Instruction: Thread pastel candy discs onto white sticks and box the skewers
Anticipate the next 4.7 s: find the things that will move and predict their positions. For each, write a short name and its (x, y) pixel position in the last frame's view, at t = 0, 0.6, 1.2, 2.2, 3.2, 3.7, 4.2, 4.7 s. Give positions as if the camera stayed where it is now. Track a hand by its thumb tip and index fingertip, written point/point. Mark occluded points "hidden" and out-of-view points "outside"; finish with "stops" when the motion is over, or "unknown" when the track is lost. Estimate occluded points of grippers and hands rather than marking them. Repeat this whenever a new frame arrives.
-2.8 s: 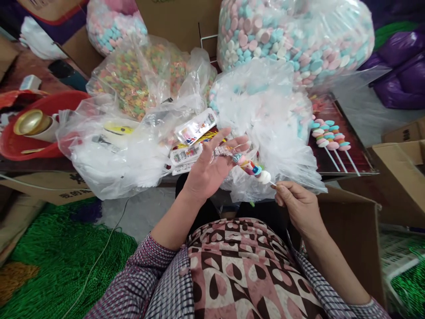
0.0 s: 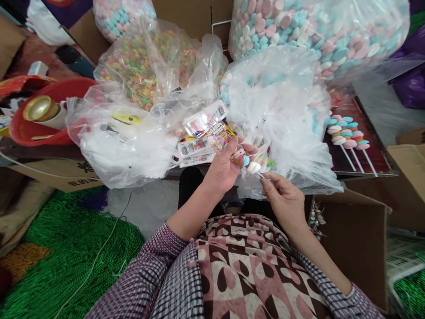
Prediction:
clear printed candy wrapper: (228, 146) (233, 148) (220, 147) (220, 145) (228, 145) (233, 149) (237, 142) (237, 147)
left hand: (238, 133)/(243, 140) (239, 138)/(244, 135) (213, 130)/(219, 131) (232, 137)/(234, 134) (227, 137)/(241, 141) (241, 147)/(252, 153) (258, 158)/(259, 159) (253, 149)/(256, 154)
right hand: (261, 180)/(260, 176) (260, 177)/(255, 180) (262, 181)/(260, 178) (261, 181)/(256, 182) (255, 180)/(254, 176) (258, 177)/(252, 184) (258, 176)/(254, 177) (256, 177)/(249, 183)

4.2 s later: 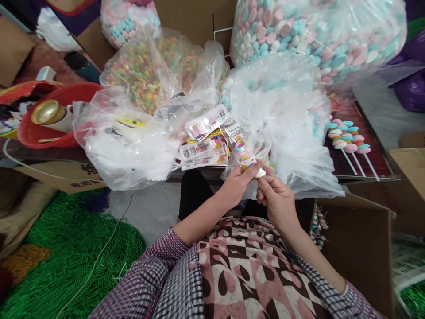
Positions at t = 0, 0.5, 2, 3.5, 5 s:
pastel candy skewer on white stick: (250, 163) (249, 166) (242, 171) (245, 178) (239, 171)
clear printed candy wrapper: (238, 145) (239, 150) (234, 157) (240, 166) (227, 160)
left hand: (260, 161)/(261, 162) (255, 152)/(258, 158) (246, 151)/(248, 160) (252, 157)/(254, 160) (226, 145)/(232, 148)
right hand: (260, 179)/(255, 180) (258, 180)/(251, 186) (252, 181)/(247, 189) (245, 188)/(246, 190) (244, 179)/(244, 175)

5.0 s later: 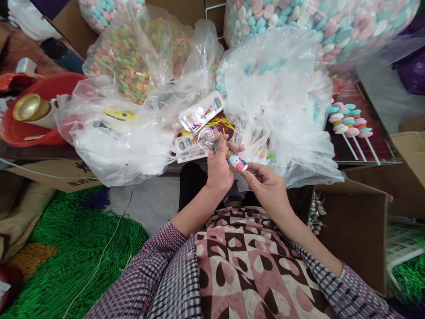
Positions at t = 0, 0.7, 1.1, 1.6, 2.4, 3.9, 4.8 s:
pastel candy skewer on white stick: (236, 162) (235, 165) (239, 163) (245, 152) (250, 151) (259, 152) (261, 149)
clear printed candy wrapper: (222, 152) (225, 155) (229, 153) (238, 138) (249, 143) (262, 144) (262, 141)
left hand: (221, 135)/(227, 138) (224, 139)/(229, 142) (235, 143)/(239, 144) (251, 150)/(252, 149) (256, 159)/(258, 153) (261, 160)/(257, 156) (261, 159)/(257, 157)
right hand: (241, 170)/(241, 166) (239, 172)/(236, 166) (244, 169)/(242, 171) (250, 162)/(248, 164) (258, 168)/(254, 160) (262, 163)/(257, 165) (264, 162)/(261, 160)

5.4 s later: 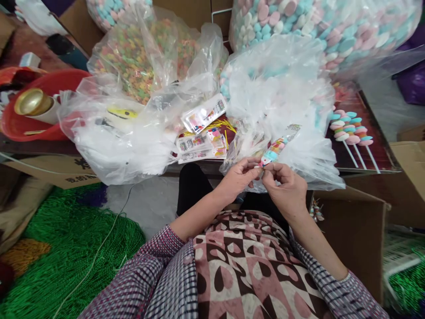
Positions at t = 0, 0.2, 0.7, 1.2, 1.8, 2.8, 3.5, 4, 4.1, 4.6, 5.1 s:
pastel candy skewer on white stick: (271, 155) (271, 157) (267, 158) (263, 160) (268, 158) (264, 157) (266, 154) (267, 151) (265, 151) (265, 152) (257, 153)
clear printed candy wrapper: (277, 148) (277, 151) (272, 153) (263, 159) (268, 158) (264, 157) (266, 154) (267, 151) (265, 151) (265, 152) (257, 151)
left hand: (266, 170)/(263, 163) (266, 172)/(264, 162) (260, 169)/(253, 164) (260, 169)/(261, 156) (258, 178)/(263, 157) (252, 168)/(255, 166) (258, 178)/(264, 178) (265, 170)/(266, 168) (268, 172)/(271, 174) (267, 162)/(268, 172) (272, 169)/(273, 169)
right hand: (267, 173)/(263, 169) (266, 172)/(266, 170) (258, 178)/(258, 176) (249, 187)/(249, 186) (267, 166)/(264, 162) (250, 180)/(246, 172) (260, 180)/(261, 189) (262, 181)/(261, 192) (262, 182)/(260, 193) (257, 183)/(257, 196) (255, 184)/(250, 189)

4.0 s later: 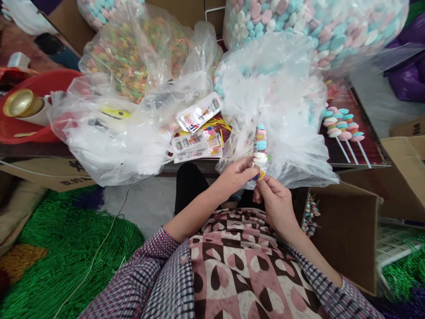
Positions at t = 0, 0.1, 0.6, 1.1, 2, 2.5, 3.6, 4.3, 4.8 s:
pastel candy skewer on white stick: (261, 148) (259, 148) (259, 149) (252, 151) (236, 143) (270, 157) (183, 126) (186, 130) (194, 131)
clear printed candy wrapper: (261, 148) (259, 148) (259, 149) (252, 149) (235, 141) (272, 154) (182, 124) (185, 128) (194, 129)
left hand: (259, 168)/(261, 166) (262, 169)/(265, 171) (261, 159)/(262, 169) (266, 166)/(267, 166) (249, 161)/(247, 175) (268, 176)/(262, 181) (190, 134)/(196, 145) (191, 138)/(198, 148) (198, 138)/(205, 148)
right hand: (257, 178)/(256, 189) (256, 179)/(255, 190) (252, 180)/(252, 193) (250, 181)/(246, 186) (247, 186)/(250, 196) (264, 151)/(265, 148) (226, 127)/(225, 130) (233, 129)/(231, 130) (227, 129)/(229, 131)

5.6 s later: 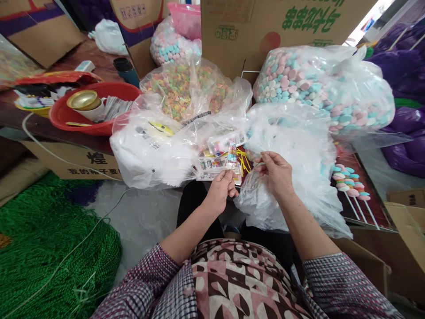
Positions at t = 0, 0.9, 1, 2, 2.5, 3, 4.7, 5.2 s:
pastel candy skewer on white stick: (231, 159) (246, 160) (246, 162) (261, 170) (274, 175) (264, 169) (360, 281) hidden
clear printed candy wrapper: (231, 157) (247, 158) (247, 160) (262, 168) (276, 173) (265, 166) (360, 281) hidden
gold twist tie: (254, 158) (243, 173) (242, 174) (251, 182) (262, 191) (255, 182) (335, 236) hidden
left hand: (235, 166)/(235, 176) (248, 171)/(244, 181) (247, 170)/(241, 183) (254, 178)/(253, 192) (263, 187)/(259, 201) (256, 181)/(250, 193) (279, 213)/(288, 205) (224, 161)/(220, 161)
right hand: (262, 154)/(261, 155) (253, 176)/(257, 176) (250, 179)/(253, 178) (254, 184)/(255, 191) (262, 189)/(259, 188) (258, 186)/(253, 186) (330, 230)/(324, 235) unknown

